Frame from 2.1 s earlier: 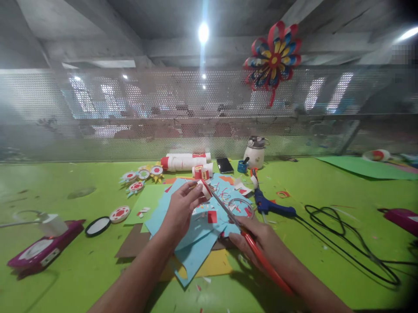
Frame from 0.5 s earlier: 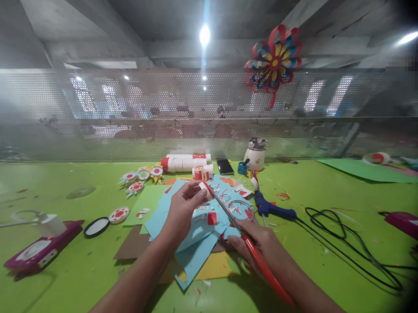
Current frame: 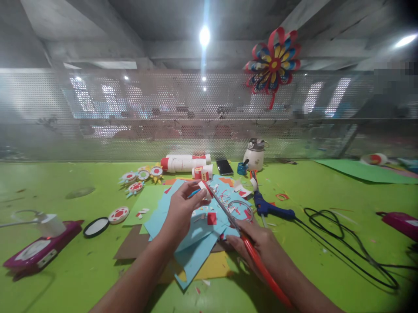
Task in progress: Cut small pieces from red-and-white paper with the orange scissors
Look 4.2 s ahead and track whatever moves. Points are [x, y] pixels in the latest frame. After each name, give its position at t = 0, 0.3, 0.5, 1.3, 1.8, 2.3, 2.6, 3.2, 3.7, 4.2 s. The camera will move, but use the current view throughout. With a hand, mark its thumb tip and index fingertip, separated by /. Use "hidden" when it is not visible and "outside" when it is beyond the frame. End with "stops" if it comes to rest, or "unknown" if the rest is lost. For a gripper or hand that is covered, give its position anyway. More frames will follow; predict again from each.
left hand: [206, 190]/[204, 184] [204, 188]/[204, 184] [206, 190]/[205, 184] [203, 186]/[202, 182] [205, 189]/[205, 185] [201, 186]/[206, 187] [199, 184]/[205, 185] [194, 184]/[200, 184] [200, 186]/[204, 185] [199, 185]/[203, 186]
right hand: [229, 236]/[227, 232] [228, 236]/[225, 230] [228, 237]/[226, 230] [227, 237]/[226, 231] [229, 236]/[226, 228] [234, 231]/[232, 241] [234, 232]/[233, 243] [232, 235]/[228, 238] [228, 241]/[229, 227] [228, 242]/[229, 227]

